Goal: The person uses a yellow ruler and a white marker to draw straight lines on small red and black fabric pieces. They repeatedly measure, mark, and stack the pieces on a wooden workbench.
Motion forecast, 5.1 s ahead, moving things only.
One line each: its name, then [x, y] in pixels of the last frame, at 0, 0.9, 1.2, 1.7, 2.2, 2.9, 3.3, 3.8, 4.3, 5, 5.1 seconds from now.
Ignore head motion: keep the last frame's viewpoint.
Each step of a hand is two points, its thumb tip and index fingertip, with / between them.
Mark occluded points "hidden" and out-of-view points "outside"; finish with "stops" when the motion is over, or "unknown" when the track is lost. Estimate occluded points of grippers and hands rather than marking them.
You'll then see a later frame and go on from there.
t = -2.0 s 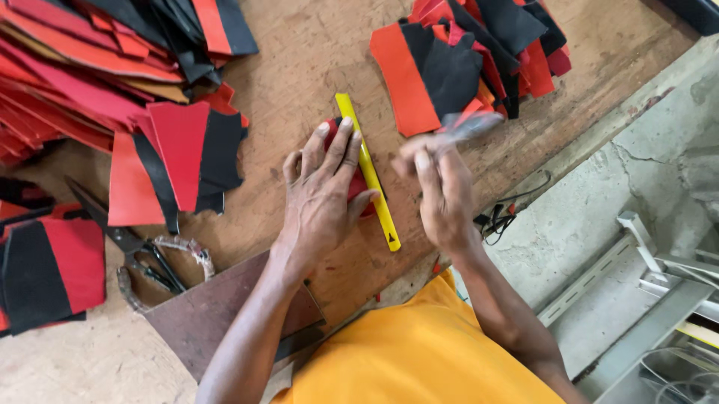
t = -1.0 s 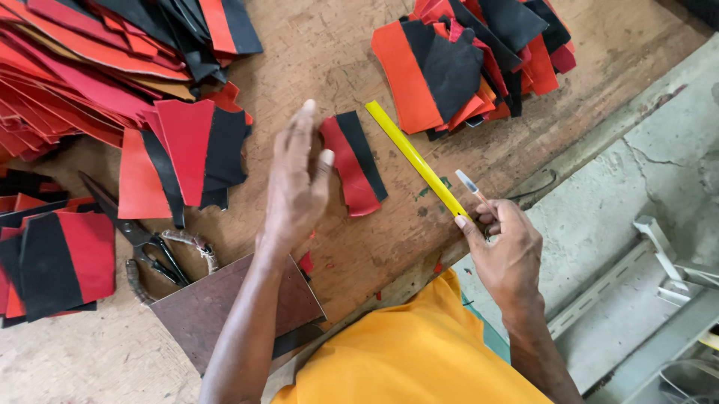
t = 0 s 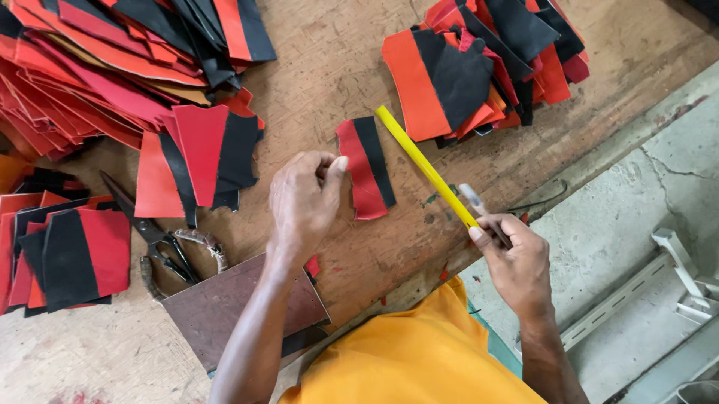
yellow ruler: [429, 169] [449, 168] [427, 170] [391, 212] [392, 219] [387, 212] stops
white marker pen: [483, 213] [511, 218] [490, 225] [449, 257] [455, 259] [451, 265] [450, 266] [445, 262] [515, 193] [425, 140] [428, 144]
narrow red and black fabric piece: [366, 168] [341, 175] [339, 173] [339, 177] [335, 182] [331, 185] [331, 185] [328, 185] [322, 187] stops
left hand: [344, 161]/[334, 166] [347, 188]/[372, 144] [342, 196]/[367, 159] [344, 203]/[361, 166] [349, 205]/[356, 171] [345, 210]/[363, 169] [344, 212]/[363, 168] [370, 198]/[361, 166] [377, 192]/[361, 165] unknown
right hand: [474, 229]/[478, 224] [488, 236]/[487, 233] [466, 245]/[463, 243] [432, 274]/[433, 274] [435, 279]/[436, 278] [428, 277]/[428, 277] [425, 276]/[427, 278] [422, 277]/[429, 276] [464, 193]/[451, 196] [380, 152]/[386, 148] [379, 152]/[386, 149]

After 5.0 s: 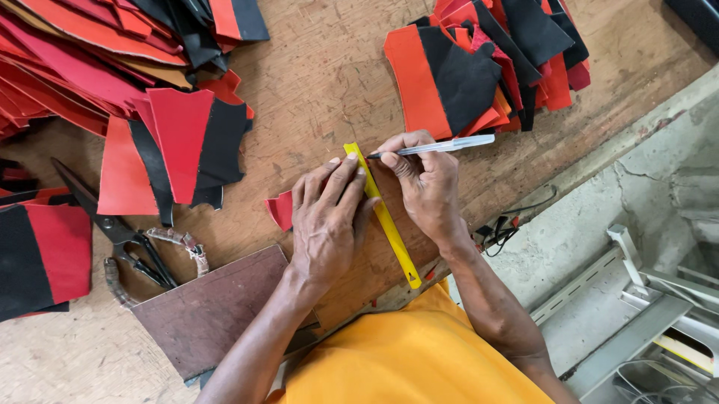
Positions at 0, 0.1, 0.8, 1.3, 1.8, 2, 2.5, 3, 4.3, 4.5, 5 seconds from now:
yellow ruler: [384, 217] [384, 217] [383, 217] [384, 220] [386, 213] [428, 177] [454, 166] [448, 171] [384, 215] [384, 210] [390, 209]
white marker pen: [433, 147] [435, 152] [440, 170] [437, 180] [418, 255] [457, 238] [478, 233] [474, 242] [393, 151] [386, 172] [387, 176]
narrow red and black fabric piece: [319, 194] [320, 195] [319, 195] [319, 199] [345, 225] [342, 217] [328, 183] [334, 177] stops
right hand: [383, 156]/[389, 152] [383, 157]/[389, 152] [389, 172]/[396, 166] [407, 195]/[404, 195] [410, 285]/[433, 276] [450, 262]/[455, 256] [471, 252]/[471, 245] [467, 260]/[466, 252] [387, 188]/[403, 154] [391, 185]/[389, 151] [394, 183]/[386, 154]

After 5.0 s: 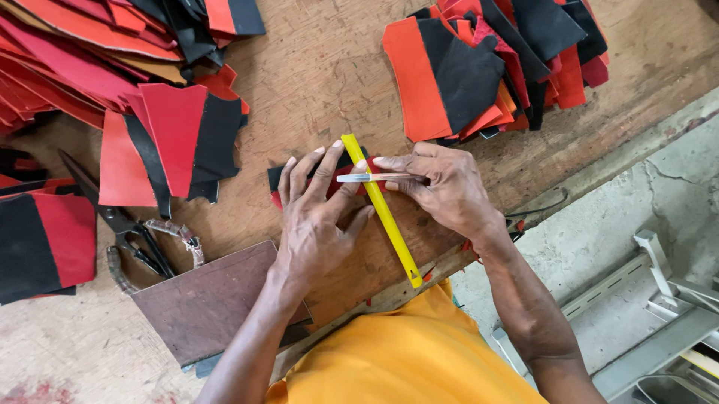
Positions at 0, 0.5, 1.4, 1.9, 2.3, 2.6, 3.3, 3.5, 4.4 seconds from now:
white marker pen: [380, 177] [384, 179] [412, 292] [431, 295] [440, 293] [441, 272] [442, 191] [434, 189] [420, 147]
narrow red and black fabric piece: [326, 178] [322, 180] [324, 183] [327, 182] [326, 181] [322, 181] [308, 186] [303, 182] [293, 176]
right hand: [387, 185]/[379, 156] [394, 188]/[378, 159] [412, 276]/[414, 238] [423, 282]/[429, 280] [429, 284]/[430, 285] [441, 277]/[436, 275] [397, 192]/[400, 185] [393, 191]/[395, 182] [375, 148]/[375, 144]

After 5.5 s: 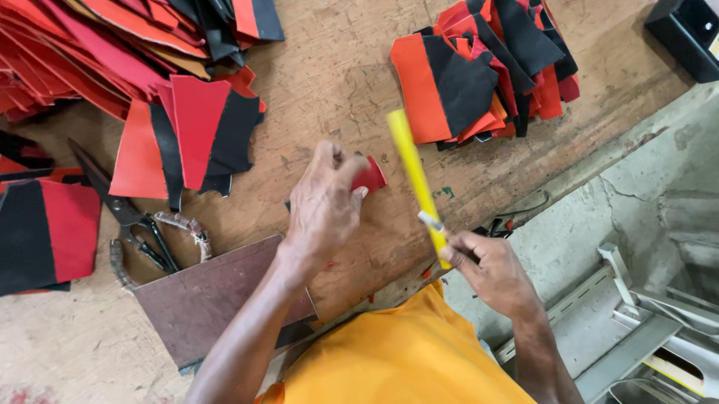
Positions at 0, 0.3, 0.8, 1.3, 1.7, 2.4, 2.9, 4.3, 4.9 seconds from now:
yellow ruler: [420, 189] [396, 201] [396, 201] [396, 201] [396, 201] [396, 201] [410, 189] [420, 173] [435, 183]
white marker pen: [445, 233] [409, 171] [410, 145] [489, 151] [497, 134] [470, 174] [459, 213] [488, 213] [508, 259]
narrow red and black fabric piece: [343, 182] [355, 216] [367, 211] [445, 65] [462, 100] stops
tapered red and black fabric piece: [215, 129] [215, 129] [215, 129] [215, 129] [215, 129] [215, 129] [225, 123] [304, 134] [346, 165]
left hand: [364, 191]/[364, 167] [352, 206]/[346, 198] [358, 217]/[352, 206] [427, 122]/[422, 74] [436, 92]/[416, 15] [311, 126]/[283, 80] [239, 155]/[182, 125] [288, 156]/[284, 138] [342, 178]/[315, 160]
right hand: [442, 250]/[447, 252] [402, 205]/[404, 194] [402, 176]/[399, 183] [471, 164]/[470, 168] [470, 149]/[484, 144] [433, 212]/[470, 211] [432, 245]/[457, 241] [446, 235]/[473, 244] [464, 228]/[489, 249]

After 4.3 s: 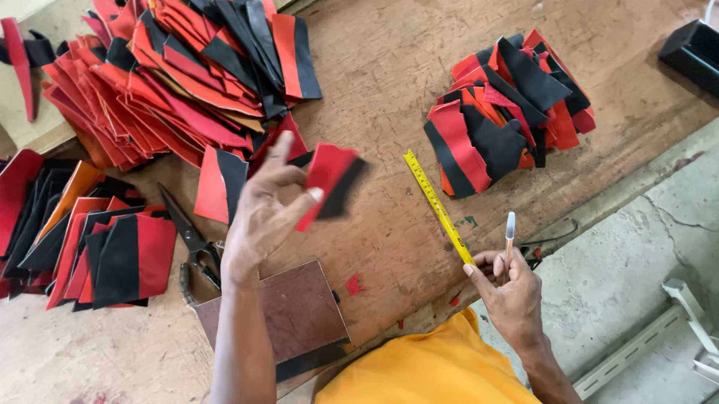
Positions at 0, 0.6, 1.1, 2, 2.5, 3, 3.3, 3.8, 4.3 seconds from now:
yellow ruler: [440, 211] [451, 218] [389, 228] [394, 223] stops
white marker pen: [509, 245] [528, 287] [414, 301] [425, 299] stops
tapered red and black fabric piece: [333, 182] [370, 207] stops
left hand: [318, 198]/[314, 184] [365, 216]/[341, 202] [354, 211]/[350, 189] [379, 217]/[383, 185] [378, 214]/[386, 184] [378, 215]/[384, 183] stops
right hand: [470, 269]/[497, 276] [481, 258]/[508, 277] [410, 290]/[434, 292] [411, 303]/[435, 294] [409, 300]/[435, 292] [416, 299]/[435, 291] [415, 299]/[435, 291] [413, 299]/[434, 292] [408, 302]/[431, 291]

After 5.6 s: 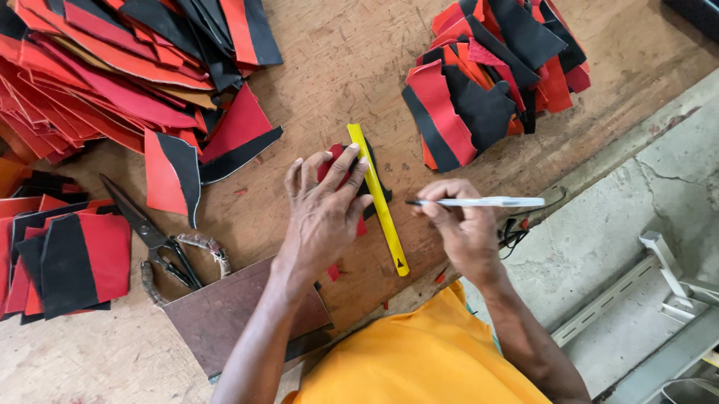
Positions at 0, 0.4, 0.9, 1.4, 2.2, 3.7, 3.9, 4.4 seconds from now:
yellow ruler: [379, 200] [375, 199] [373, 200] [372, 199] [380, 189] [417, 185] [416, 181] [426, 175]
white marker pen: [476, 202] [443, 194] [420, 142] [408, 116] [401, 206] [457, 224] [457, 229] [468, 227]
left hand: [367, 201]/[364, 164] [373, 198]/[360, 162] [370, 198]/[358, 161] [369, 197]/[357, 160] [305, 161]/[302, 143] [437, 253]/[422, 207] [448, 260]/[424, 210] [438, 235]/[430, 196]
right hand: [436, 207]/[433, 206] [397, 199]/[403, 193] [377, 149]/[383, 148] [369, 129]/[375, 128] [404, 233]/[423, 221] [450, 234]/[455, 214] [447, 244]/[453, 214] [458, 244]/[470, 237]

